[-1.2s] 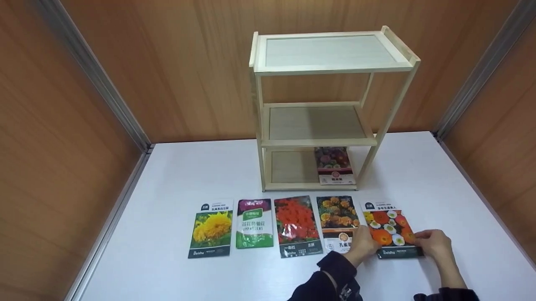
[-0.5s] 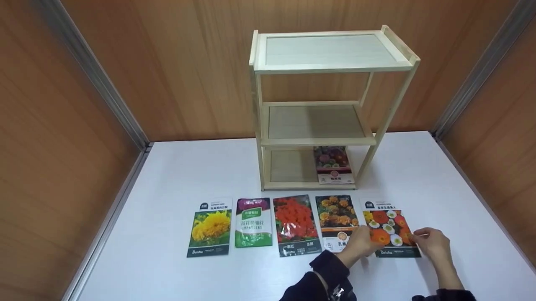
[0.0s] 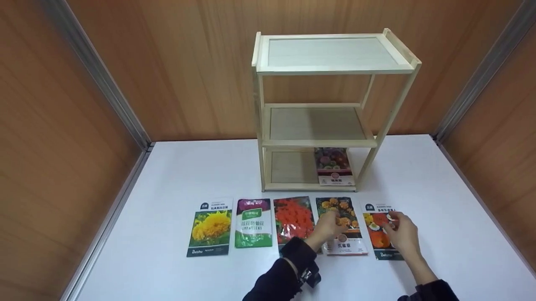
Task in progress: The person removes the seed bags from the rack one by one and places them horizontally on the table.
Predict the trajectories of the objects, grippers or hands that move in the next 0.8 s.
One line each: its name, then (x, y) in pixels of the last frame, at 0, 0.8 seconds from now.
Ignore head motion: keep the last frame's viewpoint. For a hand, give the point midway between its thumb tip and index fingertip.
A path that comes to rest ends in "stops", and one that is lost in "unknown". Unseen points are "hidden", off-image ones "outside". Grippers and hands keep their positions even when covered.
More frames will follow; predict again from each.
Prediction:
left hand: (341, 224) (320, 188)
right hand: (383, 218) (336, 178)

